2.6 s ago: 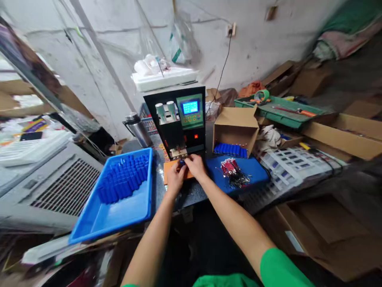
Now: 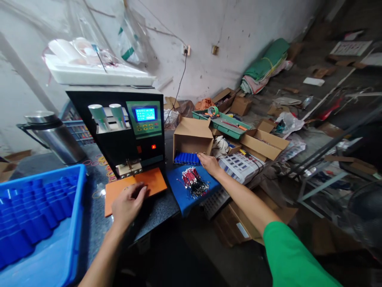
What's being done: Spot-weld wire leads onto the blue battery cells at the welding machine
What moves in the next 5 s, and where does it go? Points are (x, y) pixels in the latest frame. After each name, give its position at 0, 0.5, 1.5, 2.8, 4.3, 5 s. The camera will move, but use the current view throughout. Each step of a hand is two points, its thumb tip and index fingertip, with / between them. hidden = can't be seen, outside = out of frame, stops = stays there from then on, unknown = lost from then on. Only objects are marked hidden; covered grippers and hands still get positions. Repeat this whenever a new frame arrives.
blue battery cell: (198, 158) (200, 159) (206, 167) stops
red and black wire lead: hidden hidden hidden (177, 181) (142, 214) (137, 216)
left hand: (146, 188)/(144, 185) (145, 188)/(143, 185) (146, 188)/(144, 185) (154, 199)/(154, 194) (139, 221)/(138, 216) (135, 219)/(136, 220)
right hand: (201, 159)/(196, 155) (201, 160)/(200, 156) (206, 163)/(203, 159) (174, 172)/(178, 176) (139, 209)/(145, 215) (136, 219)/(139, 216)

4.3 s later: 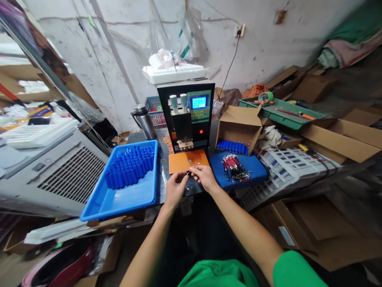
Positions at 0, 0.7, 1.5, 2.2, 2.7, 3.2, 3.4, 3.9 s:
blue battery cell: hidden hidden hidden hidden (166, 161) (187, 154) stops
red and black wire lead: (190, 172) (187, 172) (192, 164) (192, 164) (198, 158) (196, 155) (194, 153) (191, 152)
left hand: (189, 175)/(188, 173) (186, 174)/(186, 175) (144, 176)/(143, 170) (137, 181)/(132, 174) (170, 163)/(166, 157) (191, 156)/(189, 155) stops
right hand: (189, 168)/(192, 174) (187, 173)/(189, 173) (191, 162)/(193, 164) (191, 164)/(192, 166) (195, 154)/(196, 157) (195, 152)/(196, 156) (194, 150)/(195, 153) (190, 150)/(190, 152)

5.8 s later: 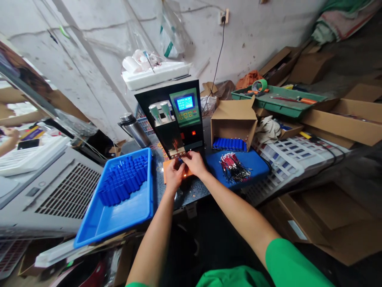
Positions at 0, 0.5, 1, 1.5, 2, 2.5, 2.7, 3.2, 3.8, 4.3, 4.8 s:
red and black wire lead: (183, 157) (185, 162) (185, 162) (187, 164) (185, 169) (187, 167) (189, 165) (185, 164) (189, 158) (183, 159) (183, 159)
left hand: (185, 162)/(185, 160) (186, 163)/(184, 159) (186, 163)/(183, 159) (186, 176)/(187, 177) (185, 171)/(186, 175) (183, 166)/(182, 162) (186, 165)/(186, 163) (183, 166)/(180, 160) (186, 164)/(185, 159) stops
right hand: (182, 156)/(181, 158) (185, 162)/(187, 164) (185, 162)/(189, 166) (186, 160)/(190, 164) (185, 169)/(187, 170) (186, 168)/(189, 169) (190, 165)/(192, 167) (187, 164)/(191, 166) (188, 155)/(190, 159) (182, 156)/(184, 160) (182, 156)/(184, 160)

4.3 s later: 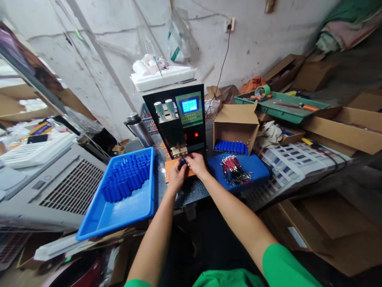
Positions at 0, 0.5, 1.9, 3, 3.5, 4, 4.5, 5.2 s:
blue battery cell: (183, 161) (183, 161) (184, 161) (242, 144) (243, 145) stops
left hand: (186, 164)/(186, 158) (186, 164)/(187, 157) (187, 164)/(188, 160) (189, 164)/(188, 163) (190, 164)/(189, 163) (190, 165)/(190, 164) (191, 164)/(191, 163) (194, 161)/(191, 161)
right hand: (185, 156)/(187, 160) (185, 156)/(186, 160) (186, 157)/(186, 161) (243, 147)/(244, 141) (244, 148)/(246, 142) (245, 148)/(244, 143) (257, 148)/(253, 148) (258, 145)/(254, 147)

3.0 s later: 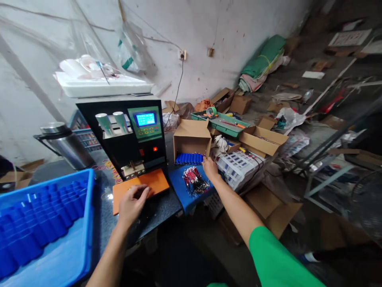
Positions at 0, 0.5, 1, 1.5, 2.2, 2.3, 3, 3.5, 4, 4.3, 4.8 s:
left hand: (149, 188)/(148, 187) (150, 188)/(149, 187) (151, 189)/(150, 188) (152, 188)/(152, 187) (155, 183)/(152, 185) unknown
right hand: (203, 161)/(203, 156) (204, 163)/(205, 157) (205, 163)/(204, 158) (214, 161)/(211, 162) (214, 159)/(212, 161) (215, 158)/(212, 160) (216, 160)/(213, 162) (214, 162)/(212, 163) (185, 177)/(184, 178) (185, 178)/(185, 179) (188, 166)/(189, 168)

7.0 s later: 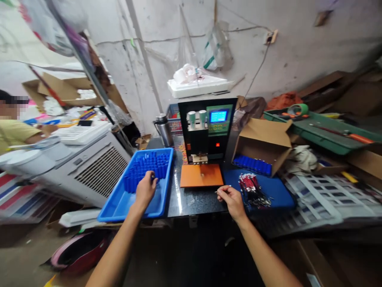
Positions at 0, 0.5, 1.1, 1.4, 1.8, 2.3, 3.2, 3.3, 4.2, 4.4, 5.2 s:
blue battery cell: (152, 176) (196, 167) (201, 167) (200, 166) (200, 166) (200, 167) (200, 167) (200, 166) (202, 167) stops
red and black wire lead: (218, 193) (223, 187) (212, 168) (204, 163) (203, 164) (202, 164) (204, 167) (204, 167) (207, 169) (208, 170) (205, 175)
left hand: (158, 177)/(156, 173) (200, 169)/(198, 164) (204, 170)/(204, 167) (204, 170)/(204, 164) (203, 169)/(204, 164) (203, 170)/(204, 164) (203, 169)/(203, 165) (203, 169)/(204, 165) (203, 171)/(202, 166) (202, 179)/(203, 179) (203, 176)/(204, 179)
right hand: (219, 189)/(219, 192) (223, 184)/(223, 186) (213, 165)/(213, 167) (205, 162)/(205, 164) (203, 163)/(203, 165) (203, 163)/(203, 164) (205, 167)/(206, 170) (205, 168)/(206, 171) (208, 166)/(211, 172) (208, 166)/(211, 172) (205, 174)/(205, 176)

